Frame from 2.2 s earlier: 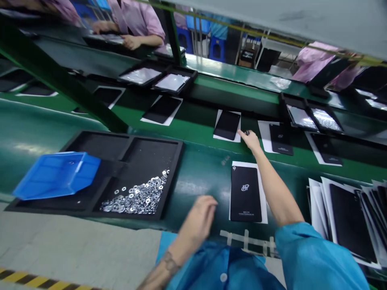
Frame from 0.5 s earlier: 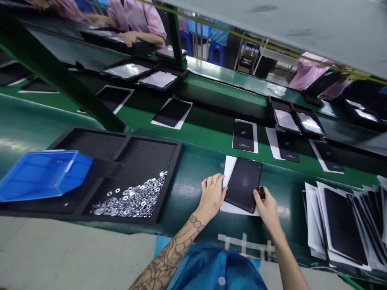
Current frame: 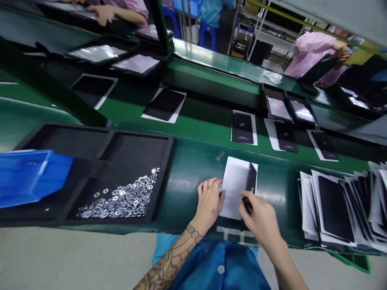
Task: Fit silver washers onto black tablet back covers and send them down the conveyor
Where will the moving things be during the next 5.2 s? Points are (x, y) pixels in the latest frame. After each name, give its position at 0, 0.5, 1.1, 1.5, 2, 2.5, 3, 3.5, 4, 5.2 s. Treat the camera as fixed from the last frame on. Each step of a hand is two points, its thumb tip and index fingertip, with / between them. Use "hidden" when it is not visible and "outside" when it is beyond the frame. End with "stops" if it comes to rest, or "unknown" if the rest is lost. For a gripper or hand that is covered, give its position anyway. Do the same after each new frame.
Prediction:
black tablet back cover: (250, 184) (244, 196) (245, 201) (244, 201) (244, 201) (242, 199) (241, 200) (241, 200) (239, 199) (234, 202)
white paper sheet: (238, 188) (236, 198) stops
black pen-like tool with cream tip: (248, 205) (260, 181) (256, 185) (255, 185) (255, 185) (256, 185) (256, 185) (256, 185) (256, 185) (234, 169)
left hand: (221, 190)/(222, 184) (225, 170)/(226, 172) (229, 172)/(226, 171) (228, 172)/(227, 172) (227, 173)/(229, 174) (226, 172)/(234, 169) (228, 173)/(227, 174) (230, 174)/(228, 173) (227, 172)/(231, 167) (148, 188)/(152, 174)
right hand: (242, 202)/(239, 193) (251, 173)/(251, 168) (246, 180)/(244, 176) (246, 181)/(244, 175) (246, 180)/(245, 175) (246, 180)/(246, 175) (247, 179)/(246, 174) (246, 180)/(245, 175) (246, 180)/(246, 174) (233, 156)/(238, 173)

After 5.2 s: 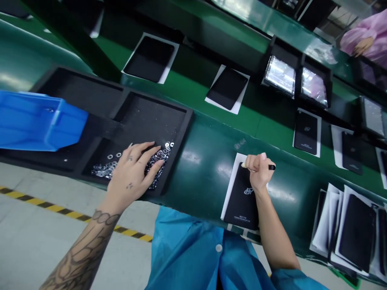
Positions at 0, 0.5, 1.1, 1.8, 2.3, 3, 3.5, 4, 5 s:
black pen-like tool with cream tip: (259, 166) (254, 167) (254, 169) (252, 172) (257, 229) (268, 174) (252, 164) (270, 162) (288, 138)
silver washer: hidden hidden (151, 155) (197, 189) (220, 190) (224, 182) (223, 182) (224, 180) (225, 177)
left hand: (160, 162)/(165, 148) (154, 160)/(160, 155) (147, 156)/(151, 155) (187, 189)/(194, 190) (217, 191)/(219, 188) (220, 185)/(223, 184) (220, 185)/(224, 185) (220, 183)/(224, 183) (222, 180)/(224, 179)
right hand: (263, 152)/(260, 171) (250, 157)/(252, 174) (250, 160)/(252, 175) (246, 160)/(249, 175) (237, 225)/(235, 210) (275, 164)/(268, 182) (254, 152)/(254, 171) (272, 148)/(268, 167) (283, 135)/(281, 133)

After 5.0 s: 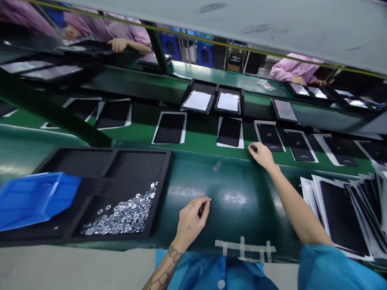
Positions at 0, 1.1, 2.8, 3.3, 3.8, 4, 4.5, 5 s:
black tablet back cover: (230, 131) (233, 133) hidden hidden (233, 207) stops
white paper sheet: (230, 133) (232, 135) (231, 208) stops
black pen-like tool with cream tip: (256, 150) (245, 136) hidden hidden (251, 175) stops
silver washer: (210, 200) (210, 199) hidden hidden (210, 215) (210, 203) (216, 181) (217, 180)
right hand: (251, 149)/(250, 147) (237, 138)/(248, 138) unknown

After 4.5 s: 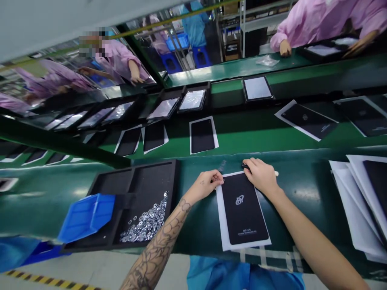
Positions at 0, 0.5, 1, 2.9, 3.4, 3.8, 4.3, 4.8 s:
black pen-like tool with cream tip: (259, 169) (259, 169) (259, 169) hidden (226, 177) (225, 177) (222, 177) (231, 188)
silver washer: (222, 180) (225, 179) (224, 179) hidden hidden hidden hidden (213, 184)
left hand: (224, 182)/(223, 183) (225, 180)/(222, 180) (220, 179)/(226, 172) (155, 209)/(159, 192) (139, 230)/(141, 216) (154, 229)/(153, 215) (149, 223)/(153, 222) (143, 222)/(146, 221)

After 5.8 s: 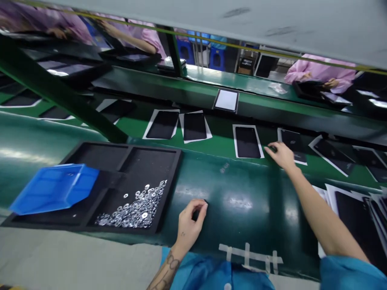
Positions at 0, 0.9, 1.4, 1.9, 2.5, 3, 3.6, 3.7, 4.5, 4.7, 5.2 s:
black tablet back cover: (247, 142) (242, 191) (263, 202) (232, 202) stops
white paper sheet: (249, 142) (237, 188) (230, 204) (234, 205) stops
black pen-like tool with cream tip: (275, 150) (263, 207) (288, 210) (228, 204) (255, 184) stops
silver washer: (206, 203) hidden hidden hidden (220, 176) stops
left hand: (206, 207)/(206, 208) (201, 213)/(211, 203) (207, 220)/(215, 214) (202, 210)/(210, 205) (220, 177)/(220, 177) (220, 177)/(218, 176) (221, 178)/(219, 176) (221, 178)/(219, 176) (218, 178)/(220, 169) (220, 176)/(224, 170) (219, 177)/(221, 172)
right hand: (265, 149)/(268, 146) (254, 191)/(256, 182) (269, 204)/(275, 196) (223, 202)/(219, 190) (253, 169)/(250, 170) (252, 170)/(249, 171) stops

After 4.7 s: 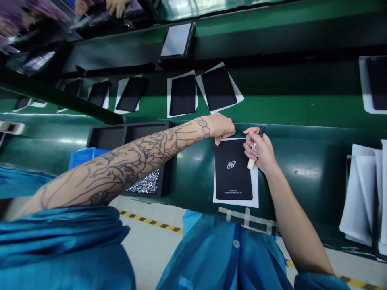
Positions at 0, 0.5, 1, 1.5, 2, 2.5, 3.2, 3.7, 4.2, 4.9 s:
black tablet back cover: (233, 169) (233, 169) (233, 169) (233, 169) (233, 169) (233, 169) (233, 169) (233, 169) (233, 169) (251, 166)
black tablet back cover: (219, 88) (219, 88) (219, 88) (219, 88) (219, 88) (219, 88) (219, 88) (263, 88) (271, 86) (349, 122)
white paper sheet: (236, 172) (236, 172) (236, 172) (236, 172) (236, 172) (236, 172) (236, 172) (236, 172) (236, 172) (255, 170)
black pen-like tool with cream tip: (256, 148) (254, 149) (216, 141) (204, 134) (200, 137) (199, 137) (203, 135) (267, 84) (285, 85) (381, 162)
silver washer: (218, 143) (218, 142) (217, 144) (217, 144) (217, 144) (217, 144) (217, 144) (217, 144) (217, 144) (241, 136)
left hand: (218, 144)/(221, 137) (217, 144)/(219, 139) (213, 139)/(212, 137) (148, 170)/(150, 166) (154, 168)/(153, 165) (154, 169)/(156, 168) (144, 170)/(151, 168) (140, 174)/(146, 173) (134, 177)/(142, 176) (250, 198)/(249, 199)
right hand: (249, 130)/(248, 134) (248, 133)/(248, 134) (220, 111)/(228, 141) (202, 112)/(215, 139) (194, 126)/(213, 144) (191, 124)/(213, 143) (195, 126)/(214, 145) (256, 91)/(268, 84) (276, 88)/(281, 83) (373, 133)/outside

